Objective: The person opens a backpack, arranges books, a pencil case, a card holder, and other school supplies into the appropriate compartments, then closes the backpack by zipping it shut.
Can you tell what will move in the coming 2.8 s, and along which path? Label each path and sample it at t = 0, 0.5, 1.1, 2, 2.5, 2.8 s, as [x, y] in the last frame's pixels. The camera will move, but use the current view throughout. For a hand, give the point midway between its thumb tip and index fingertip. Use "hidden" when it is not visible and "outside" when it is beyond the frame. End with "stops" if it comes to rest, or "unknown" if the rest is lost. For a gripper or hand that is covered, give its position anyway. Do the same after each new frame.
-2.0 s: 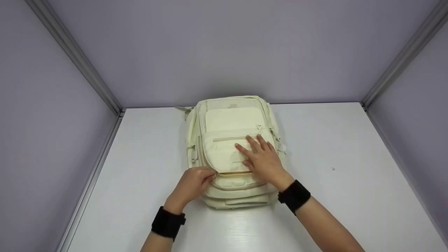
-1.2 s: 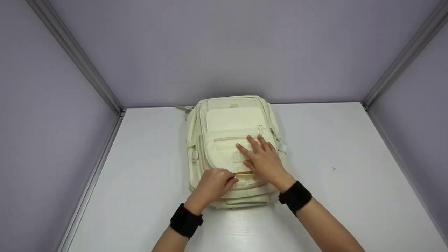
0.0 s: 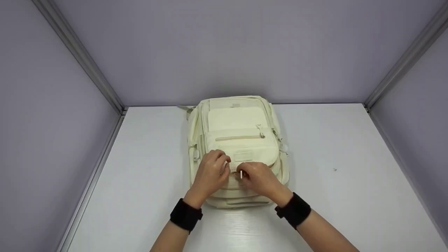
right hand: [239, 172] [245, 175] [264, 171] [283, 160] [285, 148] [283, 139]

